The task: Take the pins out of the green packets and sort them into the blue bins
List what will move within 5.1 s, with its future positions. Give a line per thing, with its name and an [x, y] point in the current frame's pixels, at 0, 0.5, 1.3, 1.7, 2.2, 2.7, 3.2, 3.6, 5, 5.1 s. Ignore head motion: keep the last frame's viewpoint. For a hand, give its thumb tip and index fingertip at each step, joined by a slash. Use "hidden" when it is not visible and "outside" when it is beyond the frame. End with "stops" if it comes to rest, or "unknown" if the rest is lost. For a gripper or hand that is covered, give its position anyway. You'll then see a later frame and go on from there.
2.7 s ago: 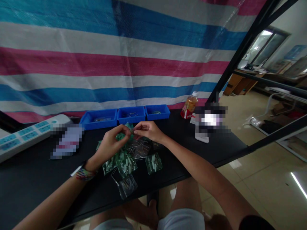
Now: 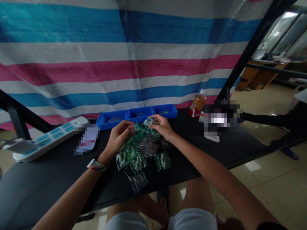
small green packet: [150, 122] [142, 125] [140, 129] [139, 125] [166, 108] hidden hidden hidden hidden hidden
left hand: [134, 127]/[134, 126] [141, 132]/[138, 132] [135, 126]/[136, 138] [140, 129]/[137, 128] [137, 129]/[138, 127] [135, 132]/[136, 126] [133, 135]/[136, 127] unknown
right hand: [148, 126]/[149, 119] [142, 130]/[146, 126] [143, 131]/[141, 129] [144, 129]/[143, 121] [154, 116]/[157, 115] [148, 130]/[145, 131] [147, 132]/[144, 133] [142, 131]/[141, 127] [145, 128]/[142, 128] [148, 125]/[143, 124]

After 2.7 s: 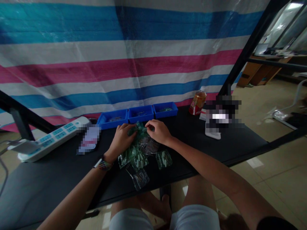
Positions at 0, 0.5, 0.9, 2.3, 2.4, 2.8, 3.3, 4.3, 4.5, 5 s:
small green packet: hidden [140, 127] [138, 127] [137, 126] [137, 125] [148, 112] hidden hidden hidden hidden
clear packet of pins: [141, 180] [141, 180] [141, 180] [141, 180] [141, 180] [141, 180] [141, 180] [141, 180] [135, 183] [135, 182]
right hand: [148, 129]/[146, 129] [148, 131]/[145, 132] [143, 130]/[141, 126] [145, 126]/[142, 126] [148, 124]/[143, 123] [151, 115]/[155, 113] [146, 128]/[145, 128] [128, 173]/[133, 168] [128, 171]/[133, 168] [129, 150]/[131, 150]

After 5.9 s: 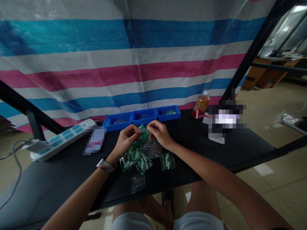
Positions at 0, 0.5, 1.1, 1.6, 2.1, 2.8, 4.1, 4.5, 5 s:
small green packet: hidden hidden hidden hidden hidden hidden [147, 134] [146, 130] [144, 127]
thin metal pin: [146, 127] [148, 119] hidden hidden hidden hidden hidden hidden hidden
left hand: [143, 132]/[139, 134] [140, 131]/[139, 129] [142, 135]/[143, 127] [143, 130]/[142, 127] [144, 133]/[140, 128] [140, 130]/[140, 135] [142, 138]/[145, 131] [140, 131]/[141, 128] [144, 132]/[140, 130]
right hand: [147, 127]/[148, 128] [149, 122]/[150, 121] [152, 132]/[147, 131] [144, 133]/[144, 129] [145, 131]/[146, 128] [145, 132]/[144, 129] [157, 124]/[153, 122] [146, 134]/[144, 125] [143, 134]/[145, 130]

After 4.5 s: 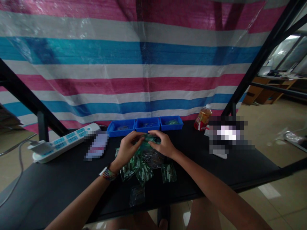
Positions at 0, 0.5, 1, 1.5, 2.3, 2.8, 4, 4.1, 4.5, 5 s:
small green packet: [149, 138] [148, 136] [146, 135] [145, 137] [145, 138] [145, 133] hidden hidden hidden hidden
small green packet: hidden hidden hidden hidden hidden hidden [151, 144] [150, 144] [151, 137] [151, 137]
left hand: [144, 139]/[145, 136] [148, 140]/[144, 138] [148, 140]/[145, 139] [146, 141]/[144, 141] [139, 134]/[143, 141] [144, 136]/[144, 135] [144, 147]/[149, 140] [144, 147]/[149, 141] [147, 141]/[146, 135] [149, 142]/[146, 139]
right hand: [149, 143]/[148, 133] [147, 142]/[149, 138] [148, 139]/[149, 137] [147, 141]/[148, 139] [151, 139]/[147, 140] [156, 133]/[154, 127] [155, 142]/[150, 141] [154, 144]/[150, 141] [154, 135]/[152, 130] [149, 144]/[149, 134]

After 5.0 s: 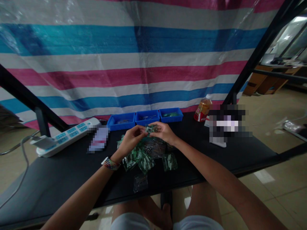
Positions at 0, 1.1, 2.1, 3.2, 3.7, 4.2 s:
small green packet: [151, 129] [148, 132] [148, 133] [148, 130] [175, 105] hidden
left hand: [149, 134]/[146, 132] [147, 138]/[144, 136] [148, 137]/[142, 139] [144, 130]/[144, 133] [146, 137]/[148, 133] [148, 140]/[150, 136]
right hand: [149, 136]/[149, 127] [147, 138]/[148, 128] [146, 138]/[150, 133] [152, 130]/[148, 123] [179, 110]/[175, 108] [155, 137]/[150, 134]

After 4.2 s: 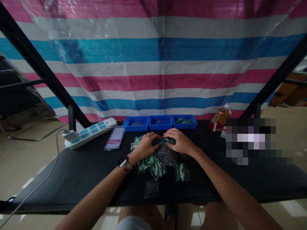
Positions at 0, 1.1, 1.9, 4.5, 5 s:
small green packet: [163, 141] [162, 134] [161, 135] [183, 122] [183, 122]
left hand: [160, 144]/[162, 140] [163, 139]/[159, 141] [161, 138]/[153, 147] [160, 145]/[164, 142] [165, 147]/[169, 145]

